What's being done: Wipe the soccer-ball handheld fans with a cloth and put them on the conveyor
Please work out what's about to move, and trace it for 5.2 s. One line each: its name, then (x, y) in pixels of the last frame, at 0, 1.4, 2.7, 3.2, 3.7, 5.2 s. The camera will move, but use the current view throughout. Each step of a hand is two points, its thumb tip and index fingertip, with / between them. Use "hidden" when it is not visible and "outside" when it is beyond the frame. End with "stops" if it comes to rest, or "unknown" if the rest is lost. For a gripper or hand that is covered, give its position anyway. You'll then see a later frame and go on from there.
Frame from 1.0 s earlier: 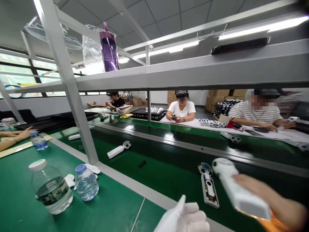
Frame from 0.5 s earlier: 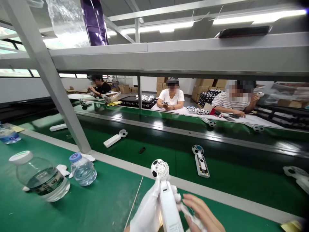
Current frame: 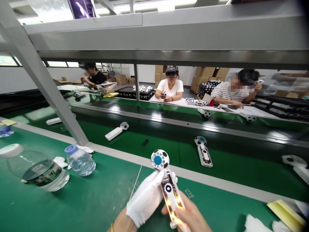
white soccer-ball handheld fan: (168, 187) (168, 184) (171, 191) (180, 194) (180, 196) (172, 180)
crumpled white cloth: (182, 226) (183, 229) (169, 182) (182, 173) (182, 175) (197, 185)
right hand: (173, 206)/(165, 193) (172, 195)/(167, 196) (169, 171)/(161, 172) (176, 159)/(170, 163) (175, 160)/(168, 161) (198, 167)/(193, 166)

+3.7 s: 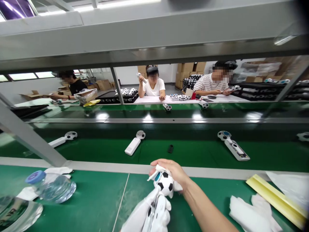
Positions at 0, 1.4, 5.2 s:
white soccer-ball handheld fan: (159, 203) (154, 185) outside
white soccer-ball handheld fan: (135, 142) (135, 142) outside
crumpled white cloth: (167, 177) (184, 182) outside
left hand: (161, 188)/(166, 205) (153, 168)/(163, 174) unknown
right hand: (158, 162)/(152, 165) (183, 164)/(179, 164) (184, 207)/(178, 202)

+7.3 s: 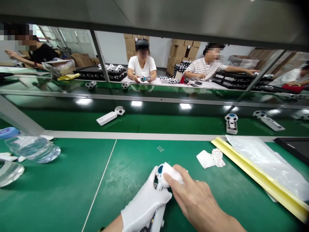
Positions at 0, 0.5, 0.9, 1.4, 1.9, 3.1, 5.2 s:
white soccer-ball handheld fan: (159, 200) (159, 200) (159, 203) (158, 198) (154, 198) (137, 175) (142, 114)
white soccer-ball handheld fan: (111, 116) (111, 116) (111, 116) (111, 116) (111, 116) (111, 116) (163, 123)
crumpled white cloth: hidden hidden hidden (219, 184) (154, 170) (173, 165) hidden
white sponge block: (172, 175) (177, 165) (178, 166) (203, 153) (208, 160) stops
right hand: (182, 182)/(168, 170) (182, 179)/(169, 168) (182, 179)/(169, 167) (204, 156)/(199, 149) (155, 164)/(146, 160) (170, 145)/(167, 145) unknown

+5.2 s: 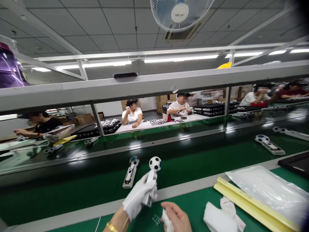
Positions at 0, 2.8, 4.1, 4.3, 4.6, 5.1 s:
white soccer-ball handheld fan: (152, 181) outside outside outside outside outside
crumpled white cloth: hidden outside (139, 226) (147, 229) outside outside
left hand: (155, 180)/(152, 173) outside outside/(146, 225) unknown

